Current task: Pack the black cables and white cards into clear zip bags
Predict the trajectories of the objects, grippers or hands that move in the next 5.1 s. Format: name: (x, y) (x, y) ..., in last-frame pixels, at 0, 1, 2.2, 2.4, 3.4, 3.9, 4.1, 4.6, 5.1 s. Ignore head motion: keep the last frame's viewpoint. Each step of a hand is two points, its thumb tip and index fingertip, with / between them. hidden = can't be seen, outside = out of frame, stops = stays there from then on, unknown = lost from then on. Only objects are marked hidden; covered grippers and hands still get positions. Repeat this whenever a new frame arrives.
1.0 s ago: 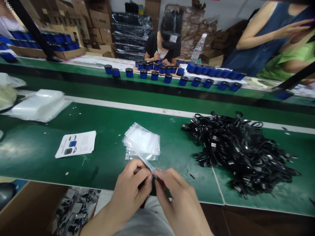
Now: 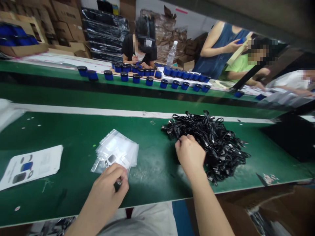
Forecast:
clear zip bag: (111, 164) (109, 170) (113, 167) (113, 171) (119, 200) (122, 201) (131, 191) (124, 204) outside
folded white card: (108, 162) (103, 169) (107, 165) (104, 168) (115, 198) (120, 206) (130, 194) hidden hidden
coiled black cable: (180, 142) (163, 173) (125, 184) (138, 173) (115, 196) (122, 202) (130, 195) (124, 206) outside
left hand: (125, 175)/(124, 185) (120, 177)/(122, 186) (122, 177)/(123, 182) (121, 175)/(123, 181) (127, 201)/(127, 175) (126, 189)/(125, 186) (124, 174)/(125, 185) (124, 186)/(129, 190) (70, 225)/(75, 235)
right hand: (181, 142)/(179, 143) (161, 173)/(158, 176) (133, 185)/(135, 182) (141, 174)/(141, 172) (133, 197)/(129, 215) (139, 194)/(136, 201) (146, 176)/(137, 167) (132, 184)/(134, 194) (87, 217)/(92, 222)

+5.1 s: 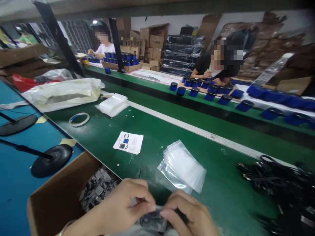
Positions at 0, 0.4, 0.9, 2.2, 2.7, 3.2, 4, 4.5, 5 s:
small bunch of white cards: hidden hidden (131, 143) (130, 142) (145, 147) (179, 190) (187, 209) (188, 203) (188, 207)
left hand: (153, 204)/(155, 215) (89, 179)/(94, 172) (127, 151)/(135, 145) unknown
right hand: (165, 208)/(166, 216) (164, 208)/(158, 205) (156, 196)/(150, 194) (136, 139)/(136, 141) (151, 158)/(150, 164) (196, 202)/(192, 202) (193, 211)/(190, 212) (196, 205)/(194, 207) (205, 231)/(198, 223)

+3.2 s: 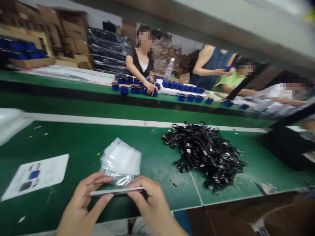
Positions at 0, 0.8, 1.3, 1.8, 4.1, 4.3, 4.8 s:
small bunch of white cards: (117, 191) (126, 203) (125, 197) (122, 202) (131, 191) (132, 188) (136, 168)
left hand: (106, 193)/(102, 177) (111, 201)/(116, 197) unknown
right hand: (127, 192)/(124, 195) (129, 201)/(125, 205) (131, 193)/(130, 197) (125, 217)/(120, 214) unknown

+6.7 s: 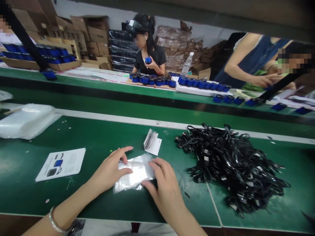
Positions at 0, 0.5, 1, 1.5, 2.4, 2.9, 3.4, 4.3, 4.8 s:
small pile of clear zip bags: (135, 172) (131, 172) (138, 181) (130, 181) (140, 171) (136, 173) (136, 168) (135, 161) (135, 161)
clear zip bag: hidden hidden hidden hidden hidden hidden (129, 187) (134, 193) (133, 201)
left hand: (129, 168)/(133, 151) (120, 159)/(122, 151) (125, 185)/(125, 190) unknown
right hand: (146, 179)/(147, 166) (127, 195)/(128, 177) (142, 201)/(152, 180) (143, 187)/(140, 167) (163, 173)/(157, 171) (136, 196)/(136, 180) (150, 181)/(150, 172) (132, 201)/(142, 210) (131, 207)/(138, 217)

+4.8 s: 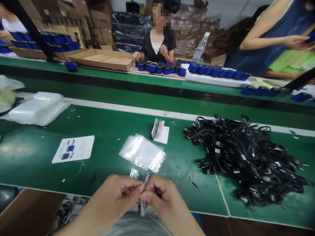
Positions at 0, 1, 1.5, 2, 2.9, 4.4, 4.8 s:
clear zip bag: (141, 186) hidden hidden (147, 166) (138, 149) (149, 147) (148, 149)
folded white card: hidden hidden hidden hidden (165, 140) (151, 150) (148, 150)
left hand: (145, 184)/(136, 207) (144, 187)/(139, 195) unknown

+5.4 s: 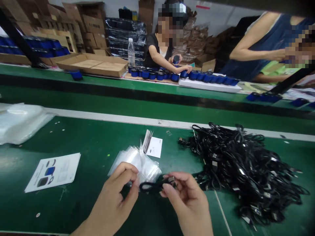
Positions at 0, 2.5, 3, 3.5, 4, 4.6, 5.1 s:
clear zip bag: (141, 167) hidden hidden (122, 215) (132, 220) outside outside
folded white card: (141, 167) hidden hidden (121, 215) (128, 223) outside outside
coiled black cable: (157, 186) hidden hidden (123, 217) (134, 224) outside outside

